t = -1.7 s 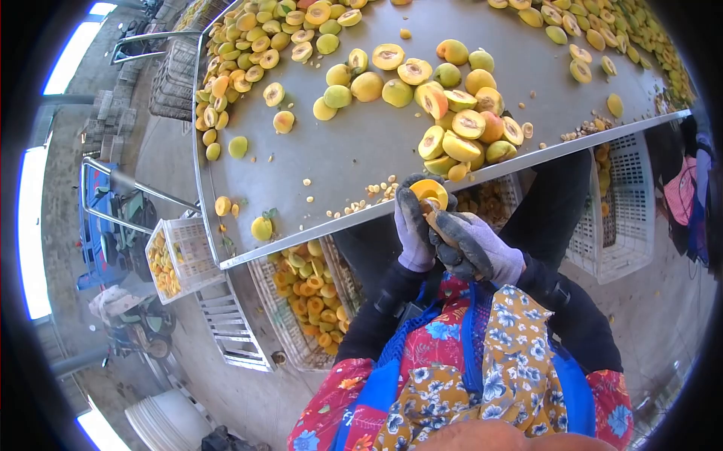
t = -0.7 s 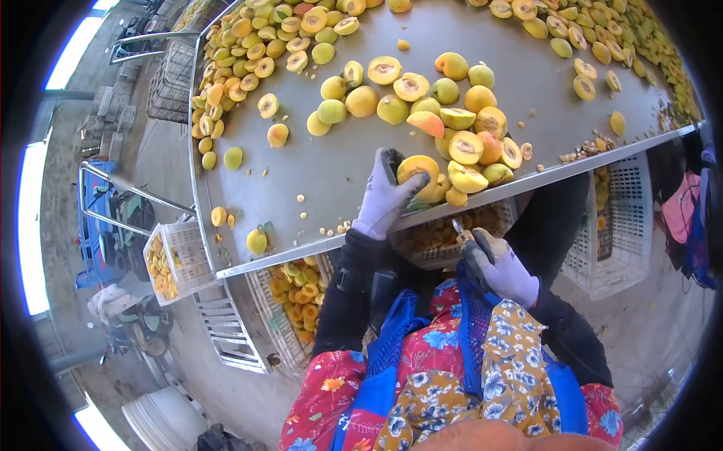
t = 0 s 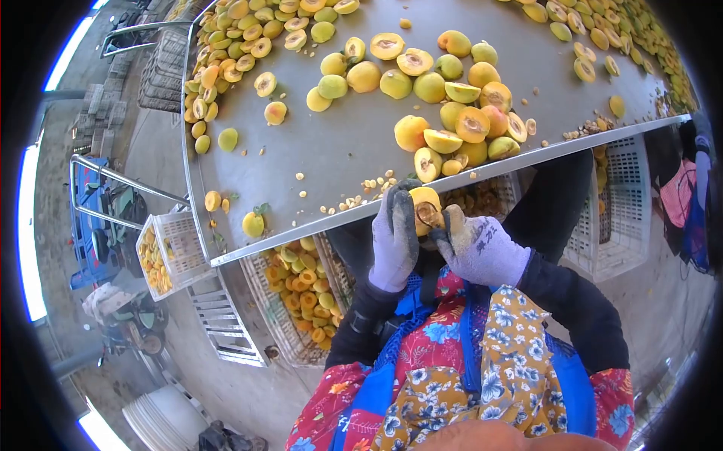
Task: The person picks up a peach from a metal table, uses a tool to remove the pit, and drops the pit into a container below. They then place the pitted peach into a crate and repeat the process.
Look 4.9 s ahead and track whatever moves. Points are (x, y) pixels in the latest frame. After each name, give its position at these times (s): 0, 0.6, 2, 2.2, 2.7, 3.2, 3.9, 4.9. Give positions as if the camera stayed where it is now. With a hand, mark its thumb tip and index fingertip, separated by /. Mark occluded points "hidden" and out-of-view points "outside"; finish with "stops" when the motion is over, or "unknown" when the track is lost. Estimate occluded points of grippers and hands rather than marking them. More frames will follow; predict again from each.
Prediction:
wooden-handled pitting tool: (442, 221) (451, 223) (482, 257) (488, 244) (470, 265) (457, 264) (459, 269) (468, 242)
yellow peach half: (425, 210) (443, 203) hidden hidden hidden hidden hidden hidden
yellow peach half: (443, 141) (443, 141) (448, 139) (444, 149) (451, 255) (444, 261) (451, 252) (333, 271)
left hand: (406, 195)/(417, 184) (430, 197)/(425, 181) (454, 152)/(434, 126) (442, 170)/(431, 131) (442, 255)/(448, 221) (429, 250)/(439, 237) (440, 246)/(444, 230) (336, 267)/(324, 262)
right hand: (440, 239)/(450, 224) (453, 214)/(450, 243) (490, 255)/(472, 268) (490, 250)/(480, 258) (470, 283)/(481, 268) (455, 283)/(466, 264) (468, 257)/(464, 283) (469, 247)/(469, 257)

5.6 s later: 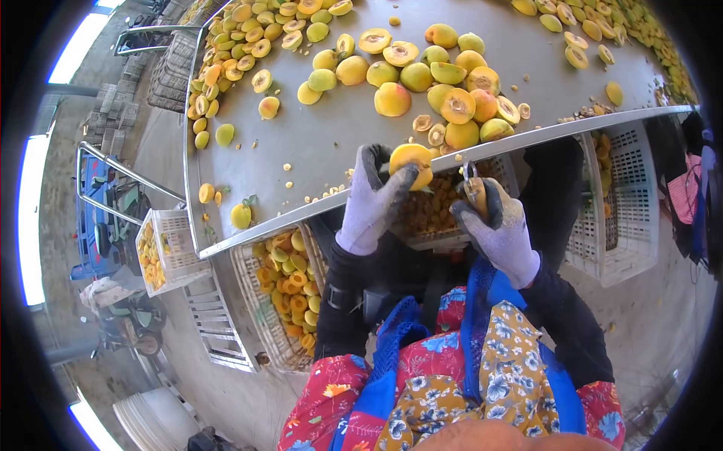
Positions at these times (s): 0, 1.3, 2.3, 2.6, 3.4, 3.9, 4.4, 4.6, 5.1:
wooden-handled pitting tool: (473, 186) (448, 245) (450, 251) (446, 257) (456, 259) (460, 236) (473, 214) (461, 199) (465, 211)
yellow peach half: (411, 165) (437, 233) (438, 239) (437, 239) (448, 252) hidden hidden hidden hidden
red-blushed orange peach half: (392, 99) (392, 99) (392, 99) (392, 99) (392, 99) (392, 99) (394, 99) (404, 161) (430, 220)
left hand: (414, 169)/(399, 160) (423, 222)/(433, 218) (422, 225)/(436, 224) (425, 237)/(431, 218) (450, 250)/(454, 236) (340, 255)/(323, 235) (403, 108)/(390, 88) (376, 151)/(404, 146) (405, 211)/(429, 194)
right hand: (457, 210)/(467, 194) (444, 267)/(454, 252) (446, 273)/(451, 263) (454, 253)/(446, 275) (450, 270)/(458, 271) (463, 236)/(457, 252) (475, 221)/(471, 220) (462, 217)/(469, 195) (454, 230)/(460, 220)

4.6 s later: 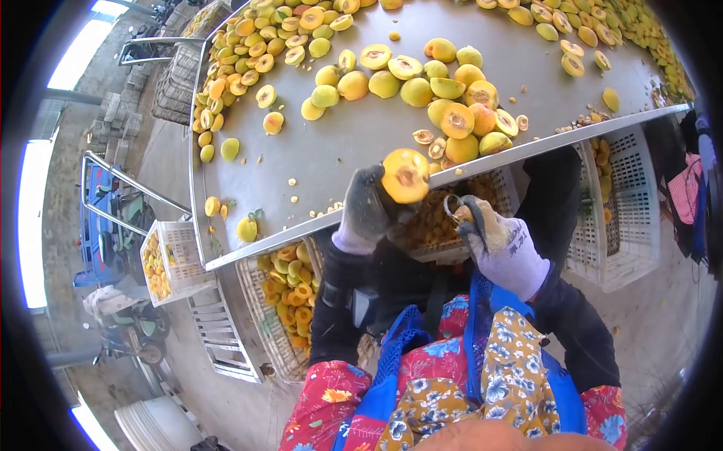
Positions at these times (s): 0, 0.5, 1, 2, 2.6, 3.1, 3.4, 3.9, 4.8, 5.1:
wooden-handled pitting tool: (461, 213) (464, 225) (475, 226) (460, 247) (449, 257) (453, 266) (453, 266) (442, 268) (487, 212) (472, 235)
red-blushed orange peach half: (406, 176) (431, 237) (431, 243) (432, 249) (437, 246) (440, 247) (444, 248) (433, 242) hidden hidden
yellow-orange peach half: (458, 121) (458, 121) (458, 121) (458, 121) (458, 121) (458, 121) (458, 121) (458, 121) (447, 181) (456, 228)
left hand: (378, 168)/(405, 162) (407, 225)/(430, 208) (428, 238)/(425, 219) (417, 239)/(431, 226) (426, 240)/(429, 227) (439, 243)/(438, 225) (437, 247)/(444, 225) (412, 235)/(419, 226) (456, 168)/(454, 162) (439, 202)/(463, 204)
right hand: (462, 230)/(468, 209) (454, 244)/(460, 233) (462, 243)/(469, 233) (455, 263)/(470, 251) (445, 279)/(452, 272) (461, 249)/(453, 277) (464, 254)/(459, 281) (448, 260)/(444, 287) (490, 226)/(495, 218) (471, 254)/(486, 239)

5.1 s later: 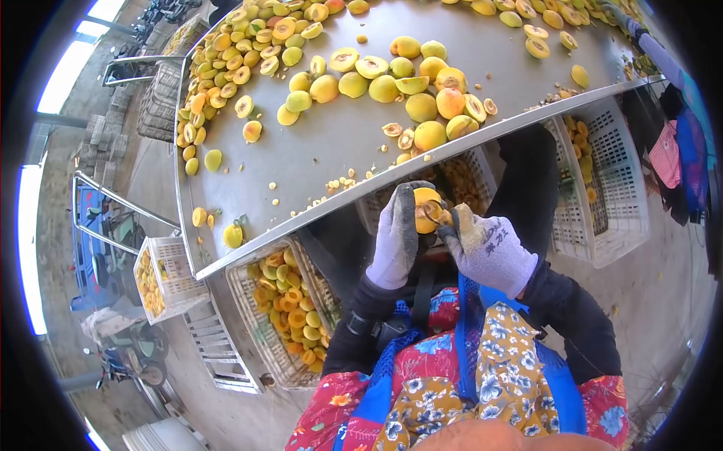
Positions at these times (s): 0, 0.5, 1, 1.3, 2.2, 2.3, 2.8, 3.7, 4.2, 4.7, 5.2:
wooden-handled pitting tool: (444, 216) (437, 232) (443, 239) (441, 243) (445, 228) (456, 219) (441, 220) (462, 209) (439, 241) (432, 246) (435, 251)
yellow-orange peach half: (426, 210) (427, 218) (438, 220) (439, 223) hidden hidden hidden hidden hidden hidden hidden
yellow-green peach half: (421, 107) (421, 107) (421, 107) (421, 107) (429, 107) (411, 106) (420, 209) (424, 230) (417, 235) (417, 231) (429, 233)
left hand: (404, 185)/(431, 186) (415, 214)/(417, 199) (428, 212)/(436, 204) (427, 214)/(444, 214) (421, 115)/(427, 92) (414, 116)/(409, 90) (392, 191)/(422, 190) (431, 260)/(411, 207) (390, 224)/(413, 208) (403, 230)/(410, 213) (411, 222)/(431, 215)
right hand: (444, 235)/(459, 220) (438, 242)/(440, 257) (453, 226)/(447, 259) (449, 231)/(445, 259) (452, 227)/(442, 236) (460, 225)/(453, 233) (442, 238)/(456, 224) (447, 230)/(446, 220) (436, 259)/(452, 242) (427, 259)/(435, 254) (444, 239)/(439, 269)

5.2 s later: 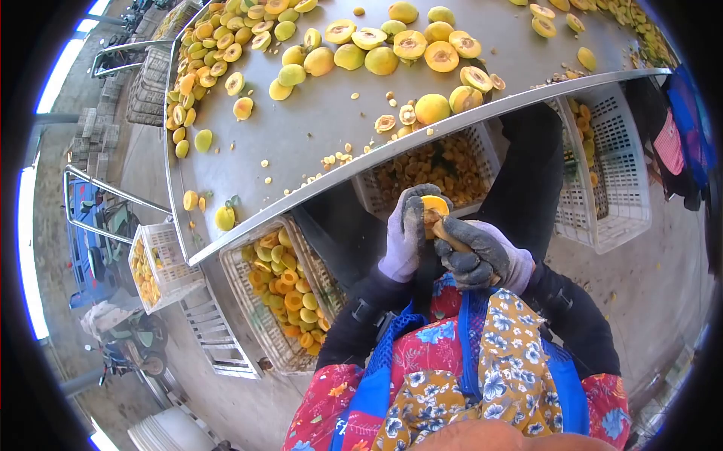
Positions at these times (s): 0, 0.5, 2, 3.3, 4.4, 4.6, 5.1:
wooden-handled pitting tool: (441, 230) (449, 227) (450, 192) (442, 201) (451, 189) (437, 202) (422, 196)
yellow-green peach half: (382, 60) (382, 60) (383, 54) (427, 182) (444, 169) (435, 184) hidden
left hand: (415, 199)/(435, 192) (429, 196)/(445, 187) (393, 69)/(377, 44) (407, 173)/(414, 162) (439, 163)/(442, 150) (413, 164)/(436, 170) (248, 195)/(215, 187)
right hand: (450, 217)/(445, 249) (458, 216)/(455, 249) (456, 199)/(456, 212) (440, 224)/(448, 211) (458, 185)/(464, 212) (446, 188)/(442, 220) (427, 198)/(438, 223)

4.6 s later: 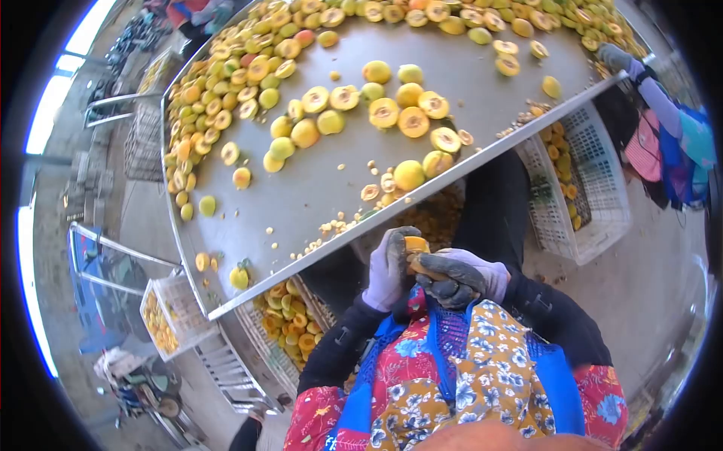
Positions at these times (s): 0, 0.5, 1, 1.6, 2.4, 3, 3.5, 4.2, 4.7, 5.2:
wooden-handled pitting tool: (418, 265) (406, 259) (402, 225) (365, 257) (360, 265) (389, 266) (389, 260) (398, 255) (378, 226) (390, 211)
green peach half: (281, 148) (281, 148) (290, 175) (352, 251) (366, 244) (391, 260) (383, 244) hidden hidden hidden
pale yellow peach half: (273, 161) (273, 161) (273, 161) (273, 161) (273, 161) (273, 161) (273, 161) (273, 161) (330, 210) (371, 233)
left hand: (396, 237)/(416, 235) (262, 267)/(232, 262) (279, 170)/(290, 163) (318, 243)/(345, 234) (340, 234)/(361, 235) (381, 243)/(383, 225) (355, 239)/(378, 228) (268, 226)/(247, 221) (304, 209)/(327, 190) (368, 242)/(368, 212)
right hand: (424, 253)/(423, 279) (410, 261)/(422, 278) (408, 240)/(406, 229) (374, 272)/(378, 249) (358, 262)/(383, 278) (387, 267)/(402, 285) (394, 248)/(398, 271) (404, 247)/(406, 262) (386, 240)/(387, 225) (385, 230)/(393, 218)

